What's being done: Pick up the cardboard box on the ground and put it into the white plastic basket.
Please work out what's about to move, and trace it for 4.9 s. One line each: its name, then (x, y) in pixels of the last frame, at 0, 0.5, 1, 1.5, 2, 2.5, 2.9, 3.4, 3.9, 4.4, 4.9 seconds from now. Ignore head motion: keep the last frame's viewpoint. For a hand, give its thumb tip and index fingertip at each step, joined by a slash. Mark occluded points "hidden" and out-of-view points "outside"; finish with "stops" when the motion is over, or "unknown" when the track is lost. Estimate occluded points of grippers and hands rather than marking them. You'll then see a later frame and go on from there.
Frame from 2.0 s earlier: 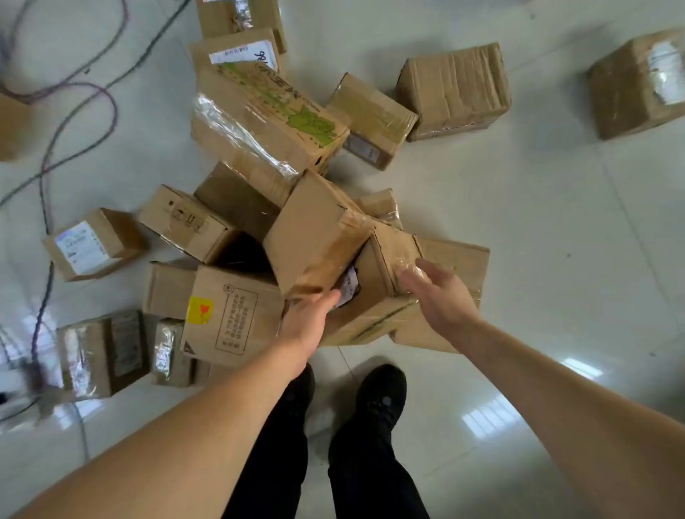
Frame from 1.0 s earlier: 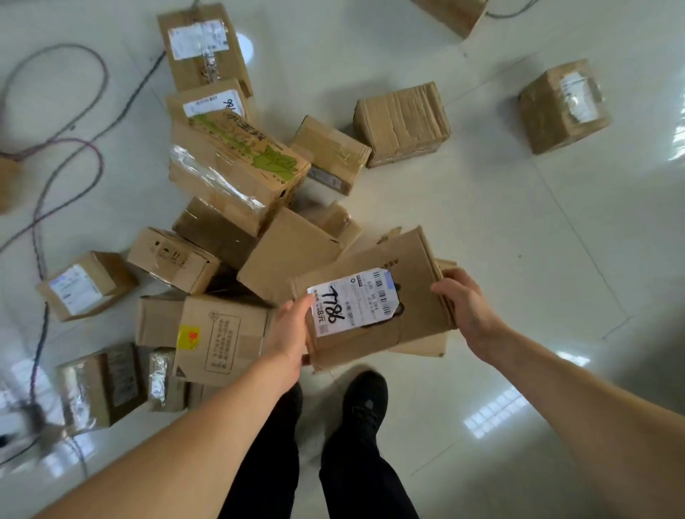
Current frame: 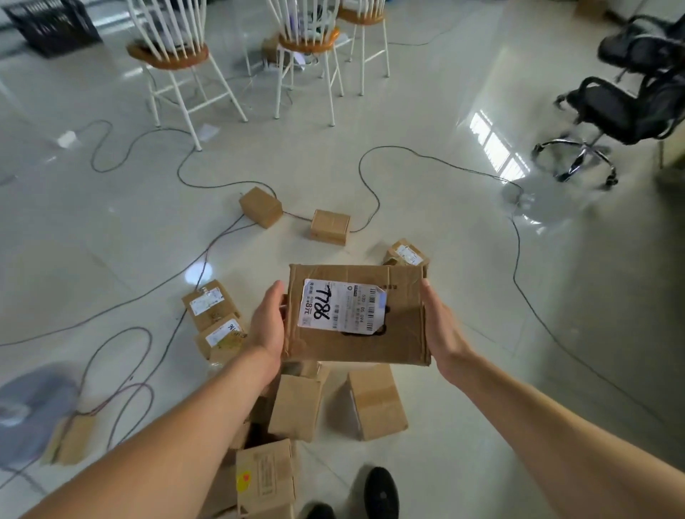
cardboard box with 7786 label: (356, 314) (431, 300) (648, 380) outside outside hidden hidden hidden hidden outside outside
left hand: (280, 280)/(306, 301) (372, 253)/(409, 291) outside unknown
right hand: (422, 277)/(396, 292) (597, 303)/(522, 315) outside unknown

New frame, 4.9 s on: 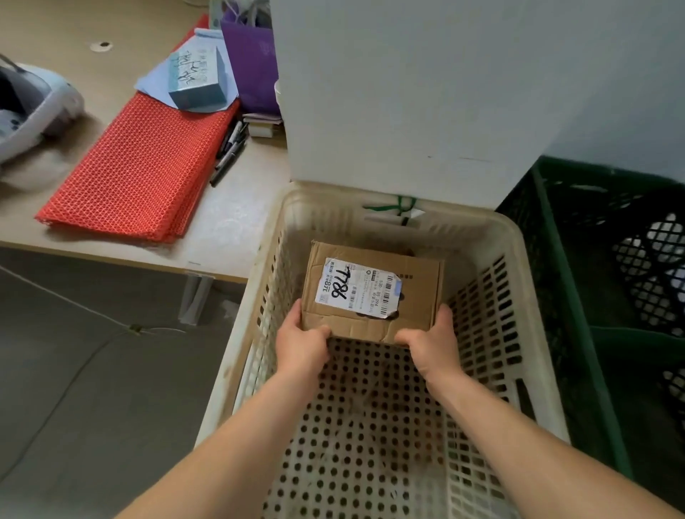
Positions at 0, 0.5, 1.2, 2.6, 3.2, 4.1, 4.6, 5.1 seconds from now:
cardboard box with 7786 label: (371, 293) (351, 297) (343, 293) (337, 294) (337, 294) hidden hidden hidden
left hand: (324, 329)/(298, 298) (319, 326)/(282, 306) (322, 321)/(284, 302) (339, 325)/(287, 269) outside unknown
right hand: (396, 340)/(426, 304) (369, 326)/(396, 298) (370, 327)/(384, 305) (390, 321)/(419, 250) outside/(165, 268) unknown

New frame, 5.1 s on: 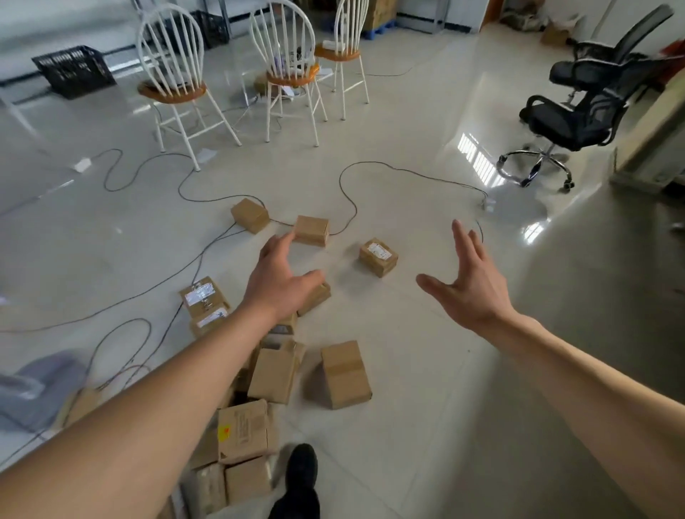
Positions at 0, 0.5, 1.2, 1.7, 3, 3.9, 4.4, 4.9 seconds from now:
cardboard box with white paper note: (346, 373) (346, 373) (346, 373) (346, 373) (337, 361) (338, 364) (335, 358) (339, 335)
left hand: (320, 268)/(291, 227) (283, 257)/(264, 235) (307, 304)/(296, 306) (324, 347)/(315, 354) (340, 368)/(343, 365) (320, 356)/(309, 343) (329, 360)/(324, 354) (333, 332)/(326, 325)
right hand: (418, 273)/(457, 216) (333, 263)/(363, 225) (328, 325)/(343, 301) (344, 357)/(359, 342) (353, 355)/(360, 354) (353, 366)/(370, 369) (338, 352)/(339, 353) (351, 322)/(352, 331)

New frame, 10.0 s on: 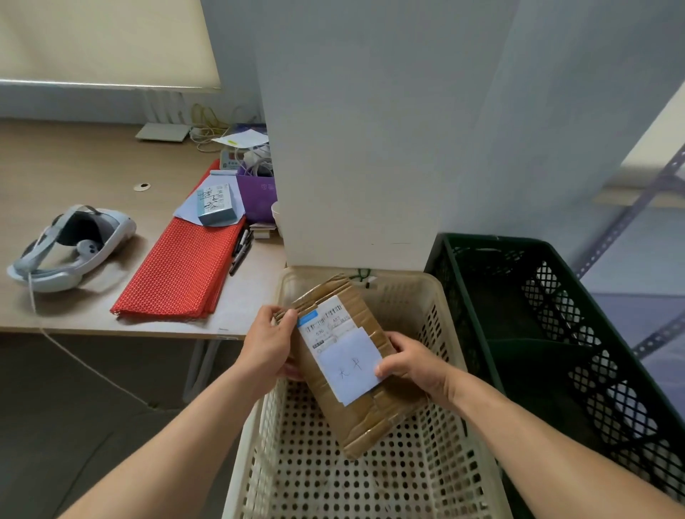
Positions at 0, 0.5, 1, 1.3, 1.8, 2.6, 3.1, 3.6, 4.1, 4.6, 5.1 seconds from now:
cardboard box with white paper note: (354, 366) (360, 423) (330, 407) (328, 398) (325, 397) (327, 396) (324, 398) (324, 398) (324, 398) (324, 398) hidden
left hand: (294, 307)/(293, 313) (302, 399)/(299, 406) (301, 434)/(280, 416) (305, 423)/(280, 413) (302, 419)/(279, 411) (301, 417)/(295, 410) (307, 379)/(292, 391) (342, 360)/(294, 330) outside/(12, 464) unknown
right hand: (372, 377)/(365, 342) (385, 421)/(384, 408) (360, 405)/(361, 386) (361, 398)/(355, 376) (356, 407)/(369, 372) (356, 403)/(373, 366) (355, 366)/(379, 334) (352, 358)/(367, 293) outside/(262, 366) unknown

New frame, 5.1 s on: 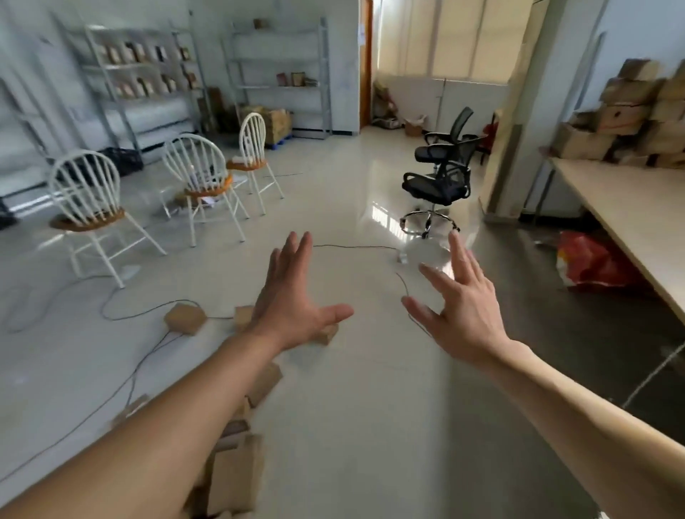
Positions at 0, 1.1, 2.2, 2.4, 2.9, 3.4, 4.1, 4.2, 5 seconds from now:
cardboard box with green corn print: hidden (182, 458) (182, 458) (182, 458) (181, 457) (184, 459) (189, 451) (185, 443) (197, 453)
left hand: (353, 304)/(304, 228) (14, 370)/outside (124, 389)/(101, 414) (136, 410)/(122, 432) (145, 433)/(138, 458) (152, 468)/(160, 480) (131, 464)/(156, 461) (129, 458)/(150, 463) (153, 466)/(168, 474)
right hand: (402, 298)/(418, 267) (81, 321)/(97, 274) (171, 373)/(192, 368) (188, 397)/(208, 398) (203, 419)/(208, 427) (188, 415)/(187, 429) (197, 398)/(196, 416) (203, 393)/(204, 407) (207, 416)/(207, 423)

